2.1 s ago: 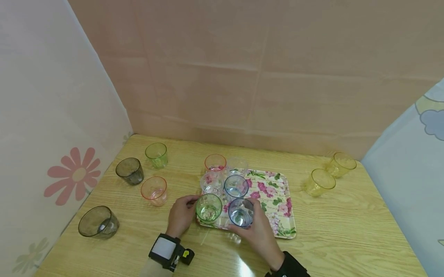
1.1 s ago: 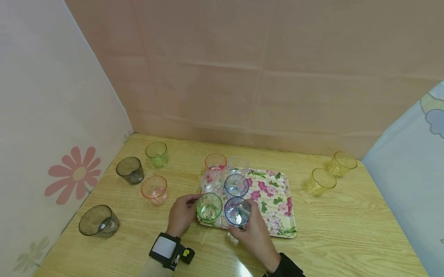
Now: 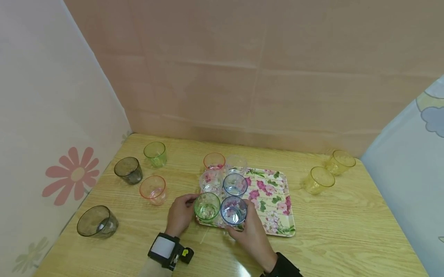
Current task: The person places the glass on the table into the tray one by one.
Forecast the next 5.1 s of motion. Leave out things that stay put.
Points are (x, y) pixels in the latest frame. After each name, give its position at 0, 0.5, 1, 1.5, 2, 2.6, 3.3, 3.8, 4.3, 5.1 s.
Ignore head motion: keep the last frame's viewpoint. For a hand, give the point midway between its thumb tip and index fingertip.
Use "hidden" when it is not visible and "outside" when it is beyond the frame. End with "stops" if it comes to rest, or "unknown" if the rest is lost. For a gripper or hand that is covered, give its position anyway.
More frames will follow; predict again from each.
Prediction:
left hand: (202, 201) (202, 200) (202, 201) (202, 201) (201, 202) (191, 196) (83, 203) (64, 223) (87, 224) (103, 222)
right hand: (236, 217) (239, 216) (284, 214) (297, 232) stops

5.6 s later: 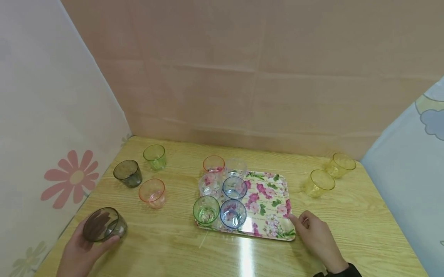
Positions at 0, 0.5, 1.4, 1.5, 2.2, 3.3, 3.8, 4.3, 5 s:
dark gray glass: (105, 225) (134, 222) (221, 238) (226, 239) (233, 237) (264, 220) (273, 198) (264, 183) (258, 176)
left hand: (109, 227) (138, 226) (224, 241) (229, 242) (229, 242) (194, 219) (199, 224) stops
right hand: (298, 223) (290, 211) (254, 212) (255, 212) (243, 231) (268, 224) (275, 199) (266, 186) (262, 178)

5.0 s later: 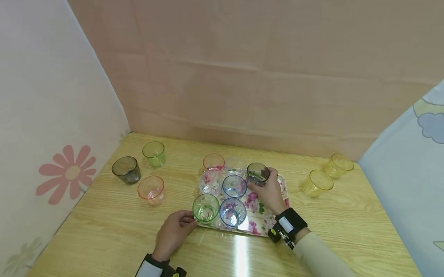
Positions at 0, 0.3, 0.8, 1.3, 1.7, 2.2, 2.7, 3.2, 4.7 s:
right hand: (261, 177) (261, 175) (261, 174) (263, 173) (273, 175) (283, 201) (298, 231) (296, 240) (295, 240)

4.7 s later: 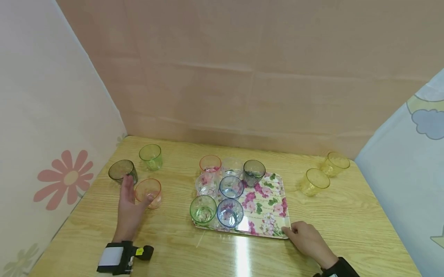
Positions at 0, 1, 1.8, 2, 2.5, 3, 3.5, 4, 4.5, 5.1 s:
pink glass: (148, 193) (149, 193) (157, 190) (168, 195) (207, 214) (241, 240) (244, 238) (244, 235) (261, 224) (270, 211)
left hand: (138, 186) (152, 191) (159, 194) (169, 199) (211, 220) (244, 244) (240, 240) (235, 237) (193, 212) (191, 220)
right hand: (293, 239) (293, 239) (297, 216) (298, 209) (284, 200) (267, 207) (259, 226) (249, 236) (264, 224) (271, 212)

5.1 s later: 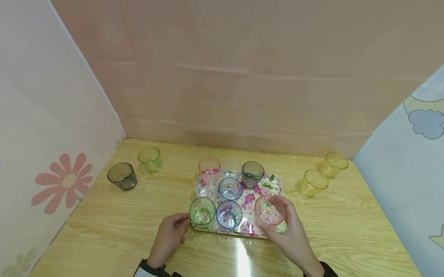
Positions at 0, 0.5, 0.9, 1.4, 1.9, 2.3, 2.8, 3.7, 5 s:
pink glass: (269, 212) (262, 206) (259, 202) (257, 198) (255, 195) stops
left hand: (191, 222) (193, 224) (193, 224) (194, 224) (194, 224) (194, 224) (194, 225) (194, 225) (166, 195)
right hand: (270, 212) (263, 206) (261, 203) (259, 199) (258, 197) (258, 196) (260, 194) (295, 232) (295, 240)

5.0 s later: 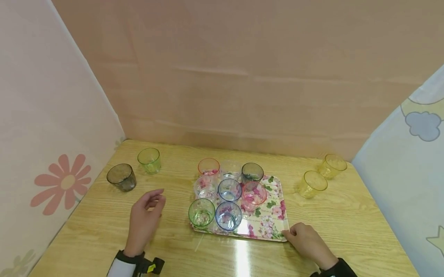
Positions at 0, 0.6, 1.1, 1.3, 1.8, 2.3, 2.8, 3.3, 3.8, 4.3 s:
dark gray glass: (122, 178) (122, 178) (122, 178) (122, 178) (121, 178) (122, 179) (126, 184) (130, 184) (162, 193) (197, 209)
left hand: (165, 196) (108, 156) (100, 171) (109, 174) (122, 176) (123, 176) (127, 180) (136, 184) (164, 195) (201, 215)
right hand: (294, 242) (293, 241) (293, 242) (293, 242) (292, 243) (292, 242) (292, 242) (292, 236) (292, 219) (276, 214)

